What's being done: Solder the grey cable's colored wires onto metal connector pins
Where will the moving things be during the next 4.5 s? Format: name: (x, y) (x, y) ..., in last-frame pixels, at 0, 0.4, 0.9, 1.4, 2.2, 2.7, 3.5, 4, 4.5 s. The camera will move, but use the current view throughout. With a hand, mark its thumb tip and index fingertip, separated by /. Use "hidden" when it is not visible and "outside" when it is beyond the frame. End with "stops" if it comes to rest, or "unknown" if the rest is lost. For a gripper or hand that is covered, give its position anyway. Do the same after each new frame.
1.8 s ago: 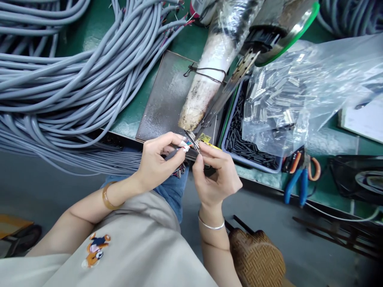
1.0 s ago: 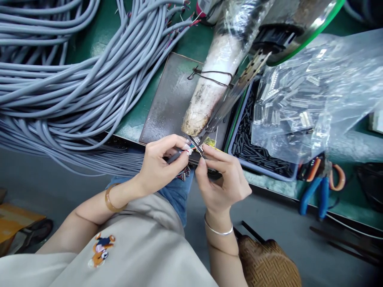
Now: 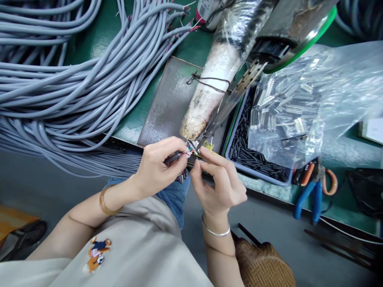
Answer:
metal multi-pin connector: (194, 149) (201, 169) (194, 174) (189, 167) (186, 166) (192, 155) (195, 148) (195, 150) (195, 157)
grey cable with colored wires: (174, 157) (182, 177) (174, 172) (169, 169) (169, 173) (170, 164) (174, 155) (174, 155) (178, 160)
thin silver solder wire: hidden hidden (225, 159) (229, 154) (213, 166) (215, 142) hidden hidden (238, 151)
left hand: (186, 154)/(187, 158) (189, 175)/(194, 183) (184, 179)/(180, 169) (179, 175)/(173, 169) (177, 181)/(173, 175) (186, 164)/(184, 168) (189, 151)/(188, 155) (188, 154)/(187, 156) (195, 163)/(183, 162)
right hand: (195, 160)/(195, 165) (213, 165)/(215, 168) (193, 182)/(194, 192) (251, 206)/(289, 225) (192, 179)/(191, 183) (196, 169)/(197, 172) (198, 157)/(200, 163) (195, 161)/(195, 165) (244, 195)/(265, 197)

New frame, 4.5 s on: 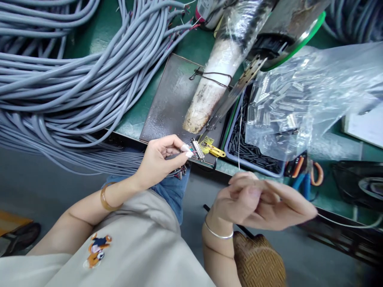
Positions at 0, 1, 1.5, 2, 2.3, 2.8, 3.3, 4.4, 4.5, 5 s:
metal multi-pin connector: (197, 150) (200, 142) (198, 143) (197, 193) (187, 189) (191, 192) (202, 204) (192, 192) (193, 192) (200, 199)
grey cable with colored wires: (181, 153) (179, 147) (178, 150) (178, 183) (168, 184) (178, 175) (189, 184) (183, 176) (183, 176) (179, 181)
thin silver solder wire: (239, 142) hidden hidden (267, 147) (251, 113) (251, 114) (246, 110) (234, 131) (233, 131) (227, 135)
small black heat-shrink sleeve: hidden hidden hidden hidden hidden hidden (242, 146) (203, 174) (200, 174) (188, 173)
left hand: (198, 156)/(186, 155) (192, 147)/(191, 152) (189, 150)/(189, 153) (184, 190)/(189, 174) (170, 189)/(172, 179) (186, 183)/(186, 180) (197, 193)/(195, 191) (191, 181)/(188, 181) (191, 181)/(187, 181) (189, 178)/(190, 169)
right hand: (245, 183)/(265, 182) (200, 152)/(203, 156) (198, 154)/(198, 158) (271, 177)/(256, 174) (241, 141)/(243, 149) (240, 146)/(244, 150) (241, 147)/(243, 150) (207, 169)/(205, 178) (206, 168)/(205, 177) (189, 172)/(196, 185)

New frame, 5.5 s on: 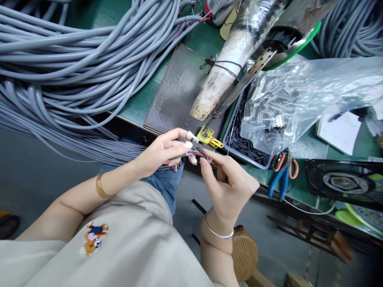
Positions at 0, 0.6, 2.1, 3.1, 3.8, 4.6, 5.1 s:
metal multi-pin connector: (205, 158) (202, 146) (203, 132) (204, 128) (205, 128) (205, 138) (200, 134)
grey cable with colored wires: (183, 151) (179, 150) (182, 133) (183, 131) (183, 132) (184, 139) (180, 138)
left hand: (199, 148)/(193, 145) (197, 155)/(193, 156) (193, 133)/(193, 137) (196, 132)/(195, 135) (197, 130)/(196, 136) (195, 139)/(197, 139) (194, 136)/(194, 141)
right hand: (201, 162)/(200, 152) (206, 159)/(211, 145) (204, 144)/(209, 149) (204, 138)/(205, 137) (204, 136)/(206, 138) (208, 146)/(211, 147) (207, 146)/(209, 145)

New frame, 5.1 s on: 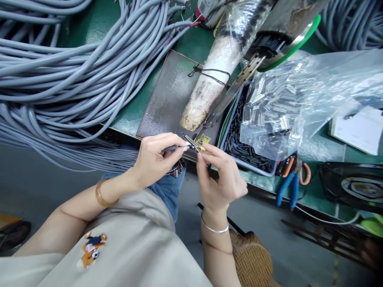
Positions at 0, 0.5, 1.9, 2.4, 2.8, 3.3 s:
metal multi-pin connector: (191, 143) (197, 138) (194, 169) (190, 177) (185, 178) (184, 178)
grey cable with colored wires: (172, 148) (177, 145) (174, 170) (171, 178) (166, 179) (164, 181)
left hand: (185, 147)/(186, 152) (186, 140)/(190, 146) (194, 164)/(182, 169) (186, 185)/(181, 176) (179, 183)/(178, 179) (177, 186)/(174, 180)
right hand: (200, 156)/(200, 156) (198, 147)/(200, 150) (195, 164)/(198, 170) (192, 172)/(196, 178) (188, 171)/(193, 178) (187, 170)/(194, 175)

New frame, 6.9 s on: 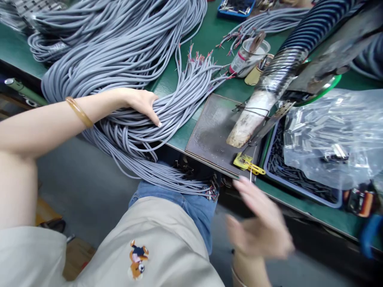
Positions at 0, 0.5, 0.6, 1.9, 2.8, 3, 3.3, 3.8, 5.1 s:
grey cable with colored wires: hidden hidden hidden hidden (204, 126) (209, 109) (154, 105) (250, 193) (225, 177)
bundle of grey cables: (159, 114) (159, 106) (155, 114) (161, 141) stops
thin silver solder wire: (253, 163) (253, 163) (253, 163) (258, 173) (261, 178) (288, 182) (301, 185) (308, 185) (267, 149)
left hand: (161, 125)/(159, 114) (146, 119)/(148, 113) (143, 126)/(144, 121) (178, 160)/(176, 157) (203, 138)/(204, 136) (201, 124)/(202, 124) (170, 108)/(172, 108) (257, 201)/(259, 195) (242, 179)/(231, 183)
right hand: (221, 198)/(236, 183) (194, 97)/(192, 89) (193, 94)/(192, 87) (259, 211)/(259, 206) (253, 212)/(245, 206) (296, 252)/(278, 239) (318, 234)/(308, 221) (382, 229)/(339, 207) (236, 177)/(234, 180)

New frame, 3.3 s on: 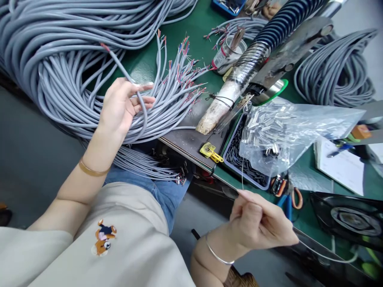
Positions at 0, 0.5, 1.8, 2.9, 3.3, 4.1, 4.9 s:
grey cable with colored wires: (124, 72) (206, 172) (189, 159) (188, 160) (193, 157) (174, 150) (184, 158)
thin silver solder wire: (243, 163) (248, 165) (226, 138) (228, 137) (226, 140) (220, 139) (220, 141)
left hand: (144, 80)/(147, 82) (210, 177)/(213, 175) (202, 160)/(194, 165) (202, 166)/(194, 160) (196, 160)/(198, 161) (184, 152)/(178, 155) (193, 161)/(189, 162)
right hand: (246, 200)/(241, 190) (284, 191)/(263, 179) (199, 160)/(197, 163) (199, 160)/(198, 162) (221, 163)/(215, 164) (200, 161)/(196, 160) (192, 159)/(190, 161)

